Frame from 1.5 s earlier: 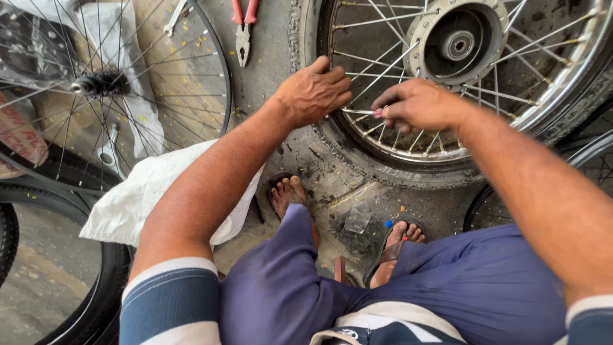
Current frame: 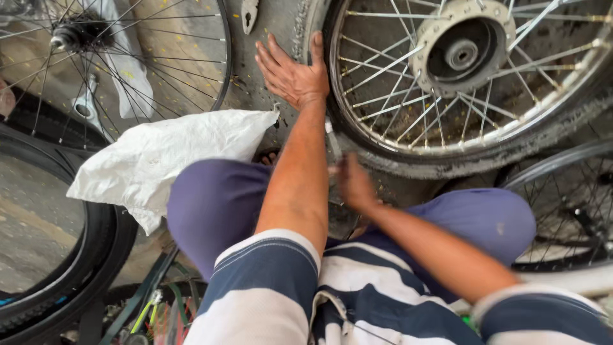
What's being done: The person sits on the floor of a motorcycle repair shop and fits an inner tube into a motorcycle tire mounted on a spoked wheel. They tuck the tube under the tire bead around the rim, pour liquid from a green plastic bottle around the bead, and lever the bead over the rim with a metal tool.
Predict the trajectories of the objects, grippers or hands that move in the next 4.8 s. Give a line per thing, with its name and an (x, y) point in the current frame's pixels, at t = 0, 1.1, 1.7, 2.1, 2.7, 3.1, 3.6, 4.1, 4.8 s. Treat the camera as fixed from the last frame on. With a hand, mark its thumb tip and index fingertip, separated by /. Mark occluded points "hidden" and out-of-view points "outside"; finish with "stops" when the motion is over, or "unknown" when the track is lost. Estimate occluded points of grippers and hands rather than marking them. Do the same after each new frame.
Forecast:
spoked motorcycle wheel with tire: (462, 53) (460, 57) (458, 66) (468, 52) (461, 68) (464, 62) (466, 60) (474, 57) (470, 65)
metal tire lever: (334, 147) (385, 167) (351, 150) (331, 128) (387, 148) (405, 136) (374, 171) (334, 130) (410, 151)
left hand: (318, 29)/(263, 28) (318, 32)/(268, 31) (332, 5)/outside (332, 36)/(276, 20) (325, 51)/(275, 35) (324, 53)/(277, 37) (330, 46)/(278, 29) (344, 5)/outside (331, 45)/(286, 21)
right hand: (332, 164)/(337, 154) (387, 185)/(385, 179) (331, 154)/(340, 154) (298, 133)/(305, 133) (398, 172)/(397, 157) (415, 152)/(416, 153) (361, 183)/(367, 182) (316, 135)/(316, 137) (420, 159)/(416, 153)

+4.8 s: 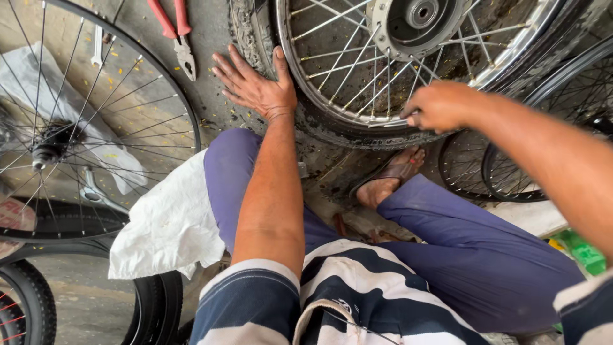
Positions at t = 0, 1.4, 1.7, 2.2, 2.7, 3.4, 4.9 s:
spoked motorcycle wheel with tire: (422, 13) (423, 9) (420, 15) (423, 15) outside outside (396, 16)
metal tire lever: (395, 120) (313, 129) (382, 121) (370, 144) (351, 122) (379, 85) (331, 145)
left hand: (278, 48)/(227, 44) (280, 26)/(218, 18) (277, 37)/(221, 31) (278, 33)/(224, 28) (278, 13)/(222, 3) (309, 54)/(235, 45) (281, 52)/(227, 36)
right hand: (407, 124)/(402, 118) (321, 149)/(324, 134) (395, 128)/(389, 119) (370, 161)/(372, 155) (363, 147)/(363, 134) (388, 114)/(385, 86) (321, 164)/(327, 159)

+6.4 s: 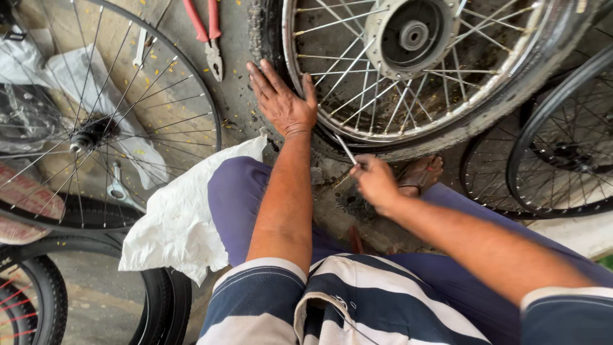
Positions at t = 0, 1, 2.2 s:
spoked motorcycle wheel with tire: (414, 35) (410, 31) (394, 36)
metal tire lever: (348, 152) (399, 124) (356, 135)
left hand: (304, 73)/(259, 59) (310, 84)/(244, 67) outside
right hand: (353, 172)/(353, 163) (411, 162)/(421, 130) (368, 159)/(377, 145)

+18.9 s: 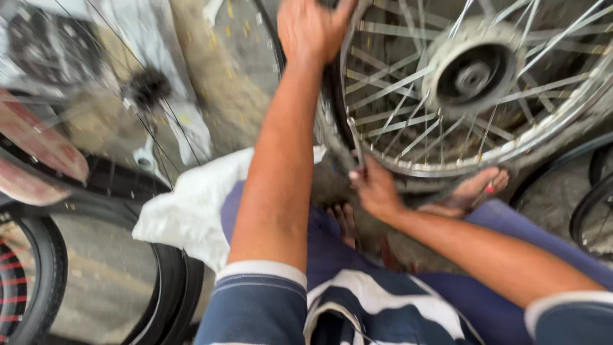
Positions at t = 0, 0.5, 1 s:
spoked motorcycle wheel with tire: hidden (473, 69) (478, 58)
metal tire lever: (356, 146) (376, 92) (369, 94)
right hand: (354, 174)/(359, 154) (396, 105)/(391, 94) (381, 95)/(375, 94)

